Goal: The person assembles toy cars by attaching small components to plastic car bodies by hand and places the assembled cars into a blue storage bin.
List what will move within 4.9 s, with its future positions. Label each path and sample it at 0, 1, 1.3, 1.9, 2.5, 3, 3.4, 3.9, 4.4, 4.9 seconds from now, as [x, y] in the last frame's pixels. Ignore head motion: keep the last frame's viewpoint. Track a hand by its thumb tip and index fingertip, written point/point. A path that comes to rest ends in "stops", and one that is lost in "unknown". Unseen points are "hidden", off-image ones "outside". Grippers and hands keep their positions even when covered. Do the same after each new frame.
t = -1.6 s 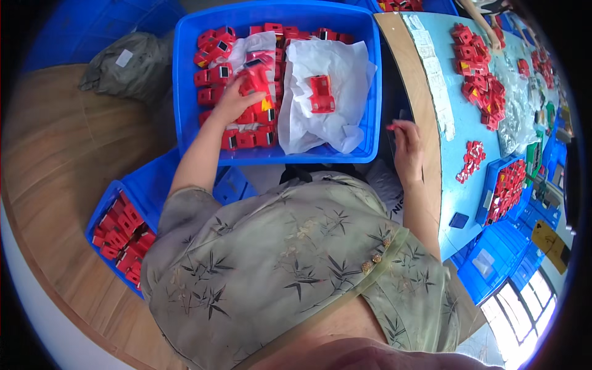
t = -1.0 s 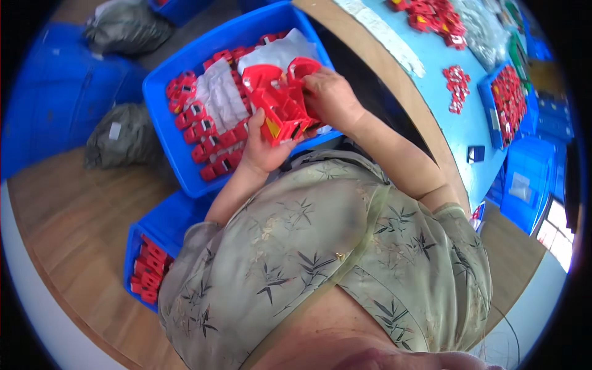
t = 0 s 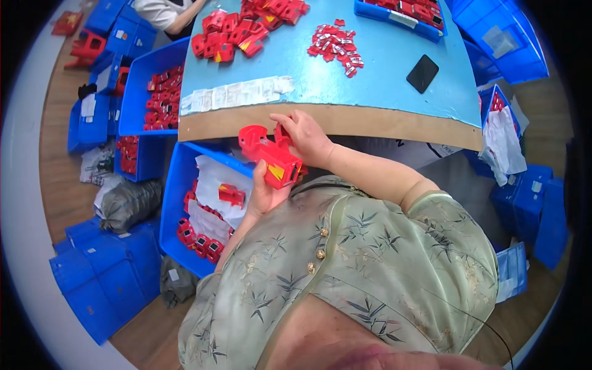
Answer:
pair of red toy car bodies: [271, 155] [275, 115] [277, 121] [278, 148] [267, 161] [276, 158] [287, 158] [293, 149] [301, 129] [309, 111]
left hand: [256, 158]/[284, 144] [244, 128]/[274, 108] [240, 135]/[277, 113] [264, 154]/[284, 134] [260, 168]/[278, 145] [272, 163]/[288, 142] [278, 159]/[296, 142] [277, 145]/[300, 138] [285, 122]/[309, 121] [298, 101]/[316, 108]
right hand: [287, 143]/[271, 116] [322, 55]/[317, 52] [309, 50]/[304, 50] [275, 148]/[266, 138] [270, 162]/[262, 153] [271, 156]/[246, 117] [280, 151]/[265, 119] [283, 137]/[279, 107] [295, 117]/[291, 85] [311, 100]/[303, 72]

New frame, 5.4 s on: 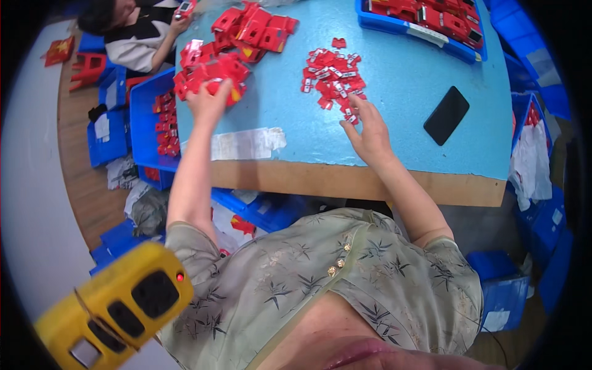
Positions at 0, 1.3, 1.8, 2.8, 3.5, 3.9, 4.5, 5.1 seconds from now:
pair of red toy car bodies: [210, 246] [210, 246] [210, 246] [209, 248] [213, 268] [229, 265] [241, 244] [256, 237]
small red plastic part: hidden [283, 162] [278, 229] [284, 223] [222, 262] hidden hidden hidden
left hand: [233, 83]/[213, 80] [239, 228]/[226, 225] [227, 260]/[219, 259] [220, 257]/[211, 249] [209, 279]/[208, 260] [217, 278]/[226, 255] [221, 262]/[243, 232] [240, 255]/[261, 226]
right hand: [343, 124]/[351, 95] [276, 170]/[276, 161] [282, 229]/[274, 227] [285, 225]/[281, 221] [224, 260]/[215, 258] [235, 252]/[230, 248] [254, 228]/[242, 222] [268, 213]/[248, 195]

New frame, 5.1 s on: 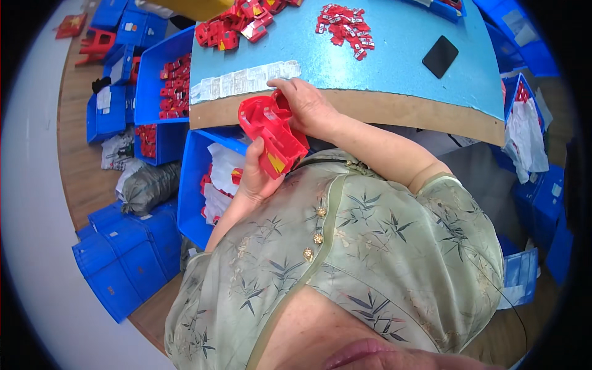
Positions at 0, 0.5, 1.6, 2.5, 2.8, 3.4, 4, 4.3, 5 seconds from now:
pair of red toy car bodies: [273, 132] [291, 116] [266, 107] [269, 127] [268, 119] [299, 94] [323, 52] [316, 39] [279, 22]
left hand: [255, 137]/[279, 120] [274, 110]/[299, 104] [227, 123]/[264, 100] [253, 126]/[280, 114] [261, 119]/[281, 110] [286, 95]/[309, 92] [312, 56]/[330, 61] [310, 47]/[321, 53] [285, 42]/[272, 29]
right hand: [286, 116]/[271, 82] [302, 105]/[298, 71] [305, 48]/[298, 44] [270, 127]/[259, 112] [266, 114]/[243, 79] [293, 90]/[283, 50] [324, 52]/[312, 16] [322, 40]/[313, 7] [371, 21]/[372, 13]

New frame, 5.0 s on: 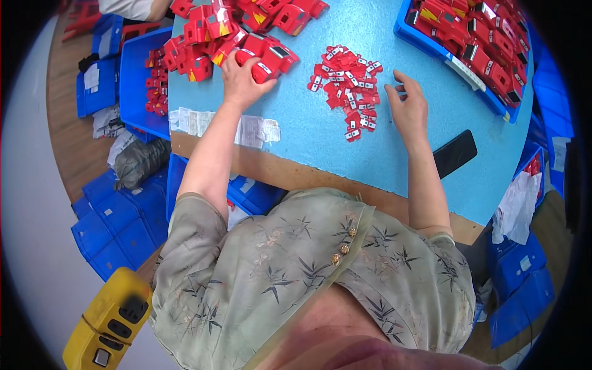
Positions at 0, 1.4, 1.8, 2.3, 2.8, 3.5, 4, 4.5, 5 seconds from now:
pair of red toy car bodies: [265, 57] [250, 47] stops
pair of red toy car bodies: [206, 227] [206, 227] [206, 227] [206, 227] [210, 222] [188, 255] [202, 249] [211, 239] [213, 236]
small red plastic part: hidden hidden [359, 74] [290, 185] [279, 204] [198, 248] hidden hidden hidden
left hand: [272, 81]/[258, 59] [233, 169]/[216, 157] [201, 222]/[193, 222] [218, 237]/[209, 234] [219, 230]/[212, 222] [190, 265]/[188, 250] [198, 259]/[204, 237] [200, 255]/[217, 237] [198, 257]/[218, 237]
right hand: [387, 87]/[394, 72] [361, 69]/[358, 58] [347, 77]/[354, 68] [286, 187]/[288, 177] [279, 206]/[276, 198] [200, 249]/[195, 247] [207, 244]/[204, 244] [223, 232]/[220, 228] [227, 229]/[221, 223]

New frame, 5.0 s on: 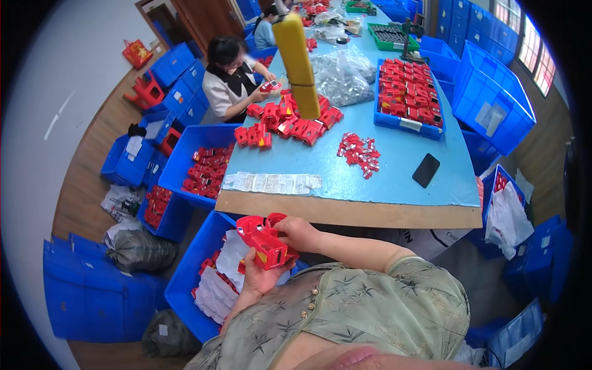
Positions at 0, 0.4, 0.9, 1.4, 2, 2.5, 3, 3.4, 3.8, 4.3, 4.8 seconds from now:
pair of red toy car bodies: [266, 240] [276, 228] [282, 220] [283, 223] [288, 222] [285, 223] [293, 222] [301, 219] [292, 225] [283, 230] [284, 230]
small red plastic part: hidden hidden hidden hidden hidden [374, 156] [328, 176] hidden hidden hidden hidden
left hand: [250, 246]/[275, 235] [263, 233]/[285, 222] [272, 224]/[291, 215] [272, 223]/[293, 216] [274, 219]/[293, 217] [270, 221]/[288, 220] [283, 219]/[300, 219] [292, 217]/[308, 217] [280, 228]/[296, 222] [273, 235]/[288, 227] [275, 234]/[291, 228]
right hand: [279, 240]/[276, 231] [288, 228]/[285, 216] [288, 213]/[286, 185] [290, 215]/[291, 189] [374, 177]/[378, 170] [372, 156]/[377, 155] [330, 179]/[327, 175] [304, 216]/[302, 209] [295, 219]/[294, 212] [278, 231]/[276, 222] [275, 226]/[266, 195]

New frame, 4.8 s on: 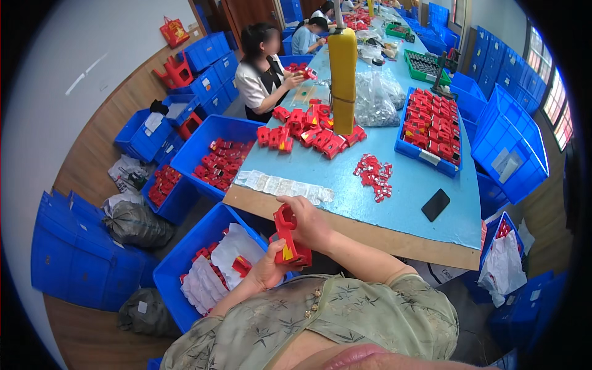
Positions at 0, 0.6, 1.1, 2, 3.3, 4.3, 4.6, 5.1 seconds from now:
pair of red toy car bodies: [290, 237] [301, 238] [315, 239] [319, 196] [327, 135] hidden hidden hidden
small red plastic part: hidden hidden hidden hidden [387, 200] [287, 269] [282, 276] [277, 275]
left hand: [281, 239]/[297, 236] [288, 236]/[306, 235] [308, 234]/[320, 239] [321, 196]/[317, 201] [329, 142]/[321, 127] [214, 309]/[204, 304] [237, 328]/[230, 313] [232, 327]/[229, 315]
right hand: [283, 231]/[281, 199] [295, 231]/[297, 197] [312, 231]/[314, 200] [374, 202]/[379, 193] [388, 201]/[388, 199] [287, 268]/[287, 266] [282, 275]/[283, 273] [275, 275]/[277, 274]

